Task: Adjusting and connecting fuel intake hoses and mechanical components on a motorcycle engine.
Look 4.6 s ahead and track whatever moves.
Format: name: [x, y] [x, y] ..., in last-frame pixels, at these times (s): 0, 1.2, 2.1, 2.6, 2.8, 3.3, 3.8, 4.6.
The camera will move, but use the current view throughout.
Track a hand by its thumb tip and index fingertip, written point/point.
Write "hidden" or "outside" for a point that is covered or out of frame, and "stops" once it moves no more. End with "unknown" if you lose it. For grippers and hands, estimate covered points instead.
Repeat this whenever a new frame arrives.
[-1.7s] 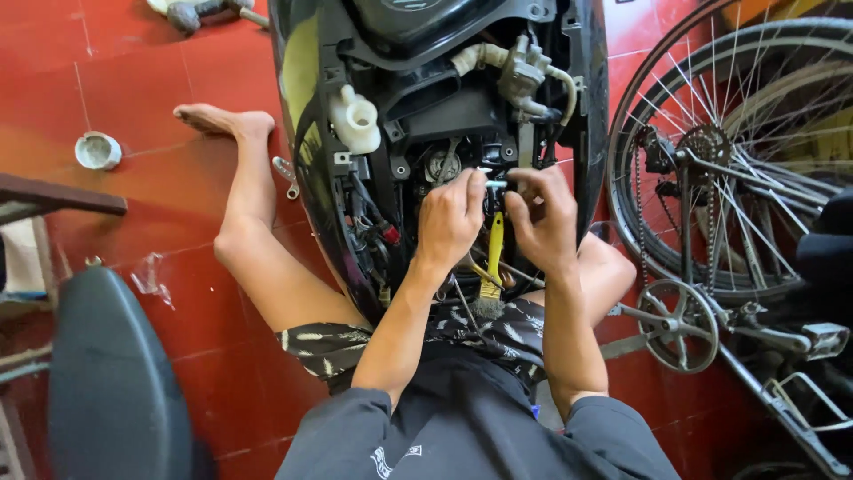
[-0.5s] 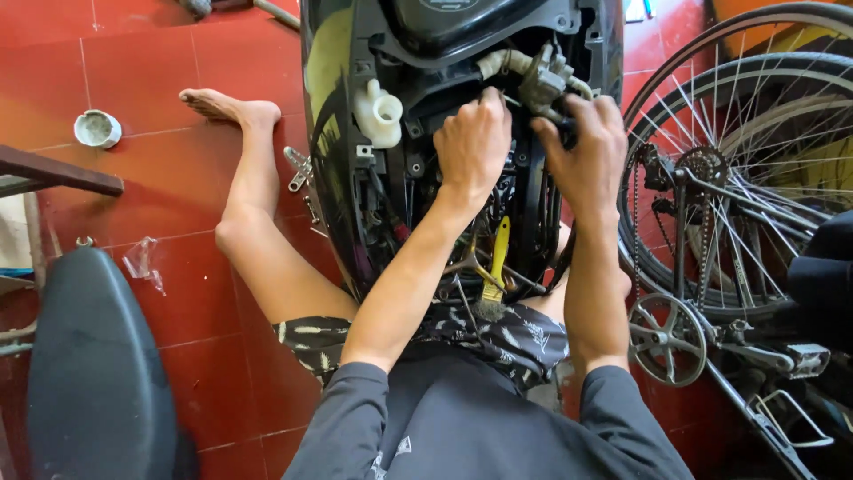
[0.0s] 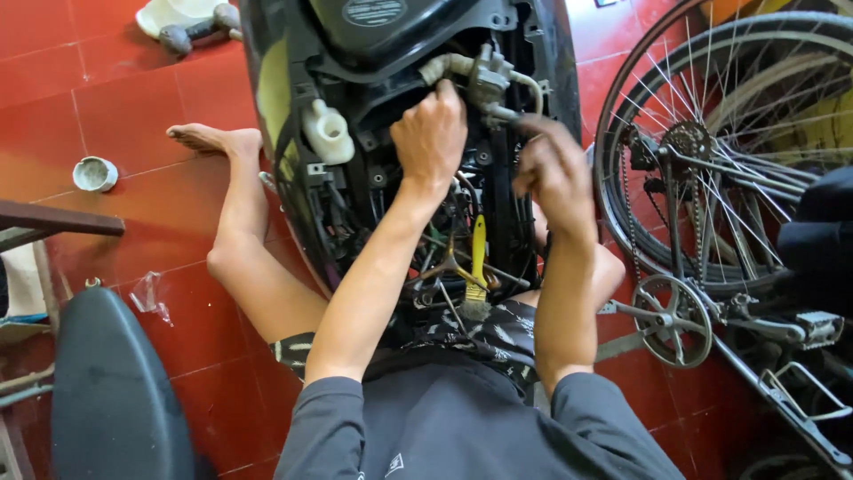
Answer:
left hand: [442, 97]/[442, 106] [437, 97]/[437, 92] [447, 86]/[447, 89] [447, 89]/[447, 92] [452, 90]/[449, 88] [450, 95]/[450, 94] [454, 98]/[453, 90] [457, 94]/[454, 84]
right hand: [538, 144]/[522, 123] [476, 101]/[501, 51] [506, 122]/[500, 91] [497, 118]/[490, 87] [499, 119]/[490, 90] [490, 110]/[506, 110] [480, 104]/[503, 122] [475, 107]/[487, 102]

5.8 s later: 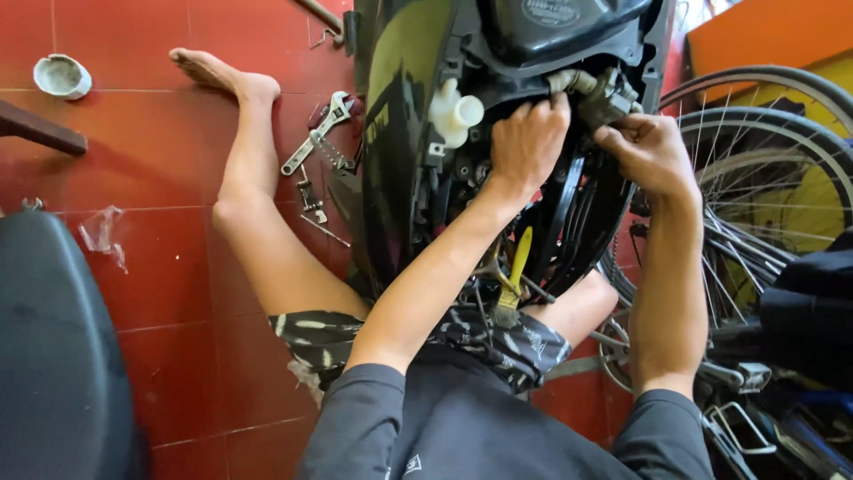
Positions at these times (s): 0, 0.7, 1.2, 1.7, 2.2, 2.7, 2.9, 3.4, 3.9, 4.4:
gray metal valve with beige hoses: [606, 101] [633, 95] [617, 95] [607, 93] [598, 100] [598, 100] [598, 100] [605, 96] [619, 106] [619, 106]
left hand: [552, 112]/[551, 98] [555, 119]/[558, 98] [559, 108]/[561, 86] [566, 91]/[559, 99] [543, 94]/[548, 97] [547, 104]/[550, 104] [549, 103]/[549, 102] [555, 105]/[555, 106] [548, 119]/[551, 110] [533, 132]/[543, 106]
right hand: [599, 131]/[605, 135] [611, 81]/[624, 101] [603, 88]/[609, 119] [589, 99]/[603, 122] [578, 166]/[572, 140] [564, 182]/[560, 135] [572, 192]/[562, 149] [581, 136]/[610, 117] [624, 153]/[606, 124] [603, 169]/[592, 126]

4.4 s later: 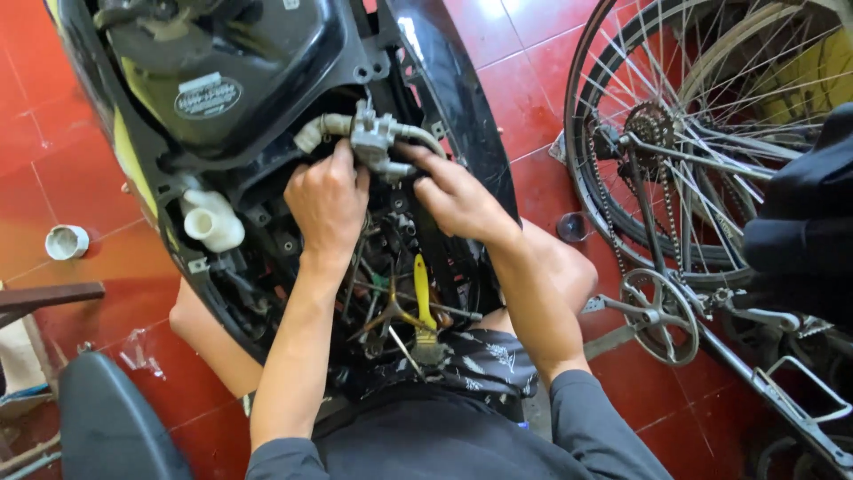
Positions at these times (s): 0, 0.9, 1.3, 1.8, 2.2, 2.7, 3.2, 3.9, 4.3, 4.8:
left hand: [361, 168]/[348, 144] [358, 171]/[346, 150] [356, 171]/[345, 146] [356, 171]/[346, 148] [352, 167]/[347, 147] [356, 172]/[345, 153] [349, 169]/[344, 156] [363, 178]/[355, 161] [365, 173]/[347, 147] [367, 168]/[355, 146]
right hand: [428, 185]/[395, 148] [417, 189]/[401, 155] [415, 186]/[394, 138] [417, 195]/[392, 150] [376, 194]/[394, 170] [365, 187]/[398, 115] [371, 171]/[401, 118] [376, 167]/[402, 116] [378, 186]/[395, 113] [387, 172]/[392, 160]

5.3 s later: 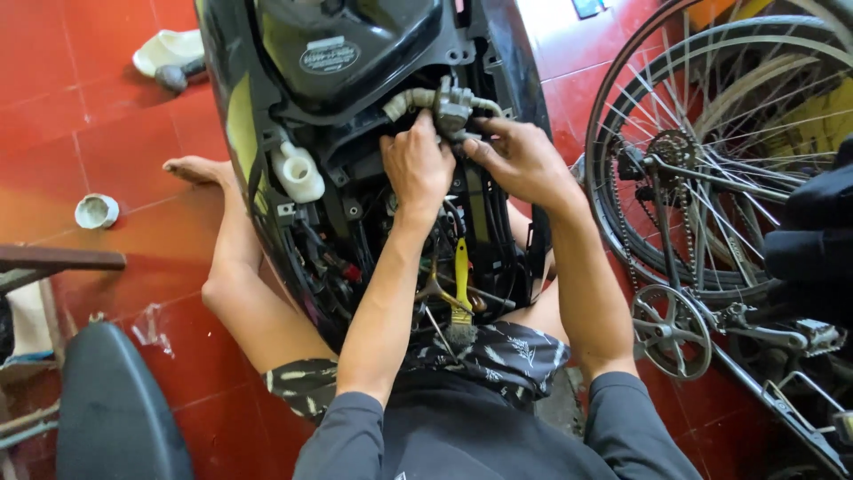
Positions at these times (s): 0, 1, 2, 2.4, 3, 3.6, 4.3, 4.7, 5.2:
left hand: [441, 141]/[437, 124] [464, 157]/[451, 118] [432, 150]/[440, 132] [454, 143]/[447, 127] [457, 141]/[449, 129] [459, 137]/[452, 125] stops
right hand: [471, 145]/[468, 123] [505, 185]/[498, 172] [512, 144]/[498, 159] [493, 146]/[479, 164] [503, 137]/[498, 142] [491, 174]/[485, 168] [512, 148]/[512, 141] [505, 146]/[505, 128] [487, 117]/[487, 119]

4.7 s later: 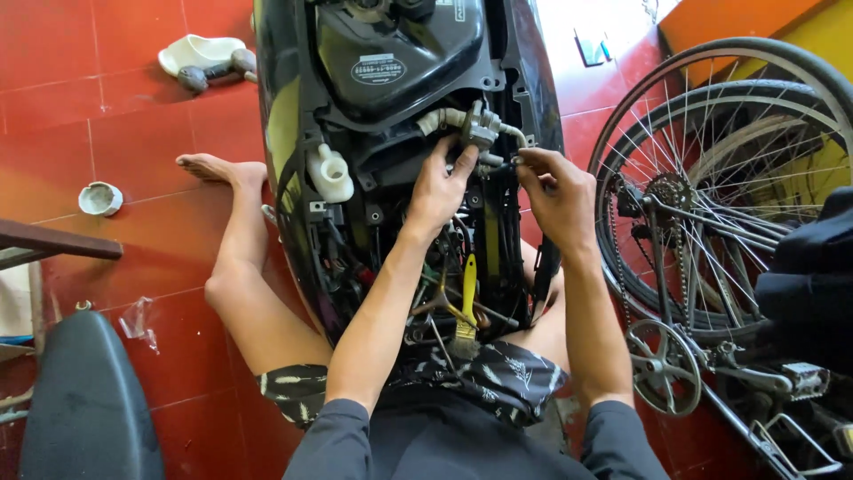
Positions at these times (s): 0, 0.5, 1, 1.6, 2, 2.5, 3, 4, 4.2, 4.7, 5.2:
right hand: [521, 164]/[524, 147] [506, 137]/[505, 139] [509, 148]/[497, 144] [498, 138]/[501, 134] [497, 140]/[504, 136] [516, 152]/[504, 138] [512, 158]/[503, 140] [510, 159]/[495, 136] [510, 165]/[498, 138] [508, 167]/[493, 144] [503, 164]/[496, 144]

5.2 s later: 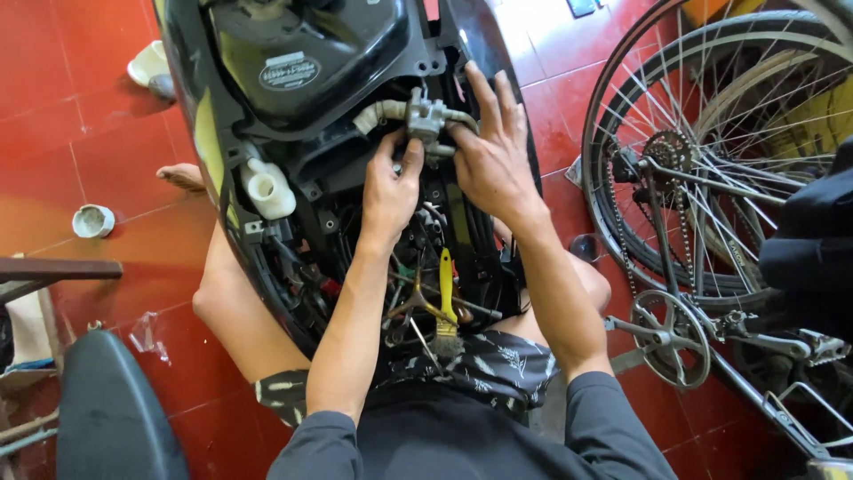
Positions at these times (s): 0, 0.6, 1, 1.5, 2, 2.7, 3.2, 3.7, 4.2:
right hand: [460, 154]/[451, 133] [465, 150]/[449, 133] [470, 151]/[454, 133] [470, 157]/[447, 136] [472, 158]/[443, 136] [479, 153]/[446, 135] [429, 159]/[439, 103] [426, 143]/[429, 101] [436, 143]/[426, 103]

